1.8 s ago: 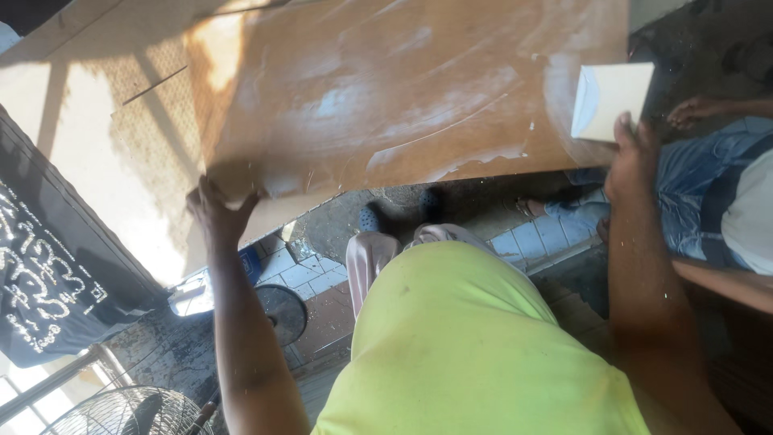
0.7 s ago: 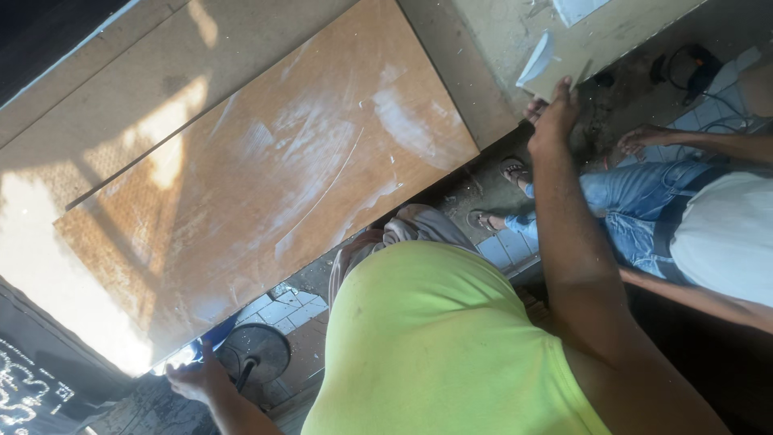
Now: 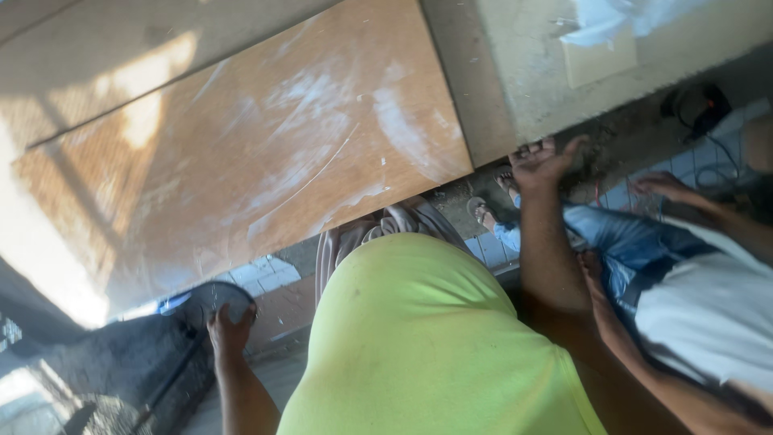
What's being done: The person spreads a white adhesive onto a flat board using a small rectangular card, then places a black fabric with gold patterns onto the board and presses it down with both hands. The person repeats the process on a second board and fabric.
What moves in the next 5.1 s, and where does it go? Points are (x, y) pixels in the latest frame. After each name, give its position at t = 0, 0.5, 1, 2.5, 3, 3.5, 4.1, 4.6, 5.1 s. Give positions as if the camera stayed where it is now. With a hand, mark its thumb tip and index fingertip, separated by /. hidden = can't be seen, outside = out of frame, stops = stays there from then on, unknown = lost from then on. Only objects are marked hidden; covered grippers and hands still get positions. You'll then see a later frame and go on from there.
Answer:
black fabric with gold calligraphy: (24, 296) (24, 296) outside outside outside (90, 346) (220, 357) (196, 335) (179, 220)
left hand: (257, 303)/(226, 297) (217, 329)/(221, 333) (33, 336)/(12, 346) outside outside/(9, 175) outside (35, 416)/(32, 418) outside outside
right hand: (589, 133)/(541, 129) (574, 177)/(554, 161) (413, 185)/(411, 169) (5, 348)/(19, 331) (55, 387)/(30, 383) (326, 337)/(344, 312) (490, 257)/(492, 251) (490, 199)/(495, 204) (417, 23)/(426, 32)

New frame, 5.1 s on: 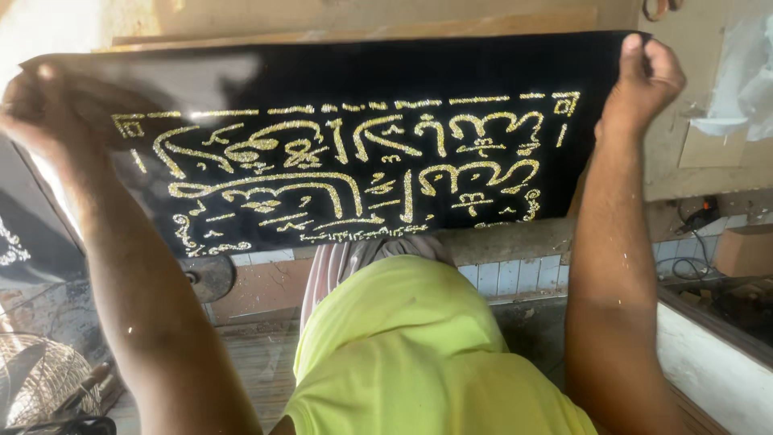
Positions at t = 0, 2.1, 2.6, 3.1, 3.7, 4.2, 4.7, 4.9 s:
black fabric with gold calligraphy: (350, 151) (359, 144) (364, 136) (369, 133) (359, 133) (364, 138) stops
left hand: (47, 75)/(27, 77) (69, 33)/(71, 39) (70, 26)/(76, 34) (73, 27)/(81, 36) (81, 27)/(92, 37) unknown

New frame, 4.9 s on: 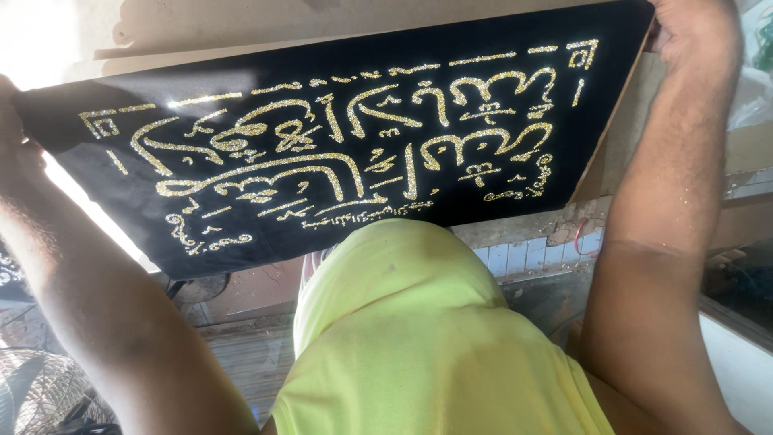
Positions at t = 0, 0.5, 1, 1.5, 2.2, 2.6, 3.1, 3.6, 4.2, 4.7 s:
left hand: outside/(28, 63) (138, 204)/(115, 204) (154, 261)/(150, 269) (142, 277)/(151, 283) (141, 276)/(153, 281) (127, 272)/(134, 272) (170, 137)/(111, 114) (180, 91)/(112, 60) (176, 99)/(103, 67) (178, 131)/(106, 102)
right hand: outside (597, 120)/(610, 126) (566, 193)/(575, 191) (553, 199)/(559, 199) (556, 199)/(562, 199) (559, 199)/(565, 192) (533, 114)/(579, 82) (509, 62)/(552, 20) (512, 68)/(564, 25) (517, 80)/(559, 47)

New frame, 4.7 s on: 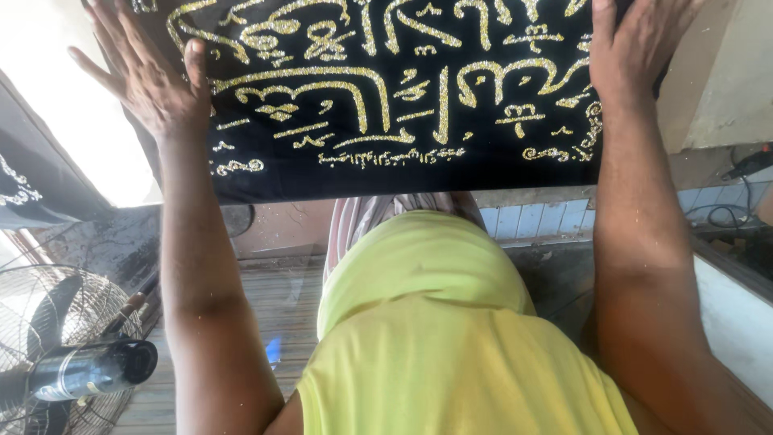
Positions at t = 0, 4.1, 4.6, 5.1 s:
left hand: (195, 41)/outside (453, 180)/(421, 144) (417, 177)/(365, 149) (350, 176)/(290, 141)

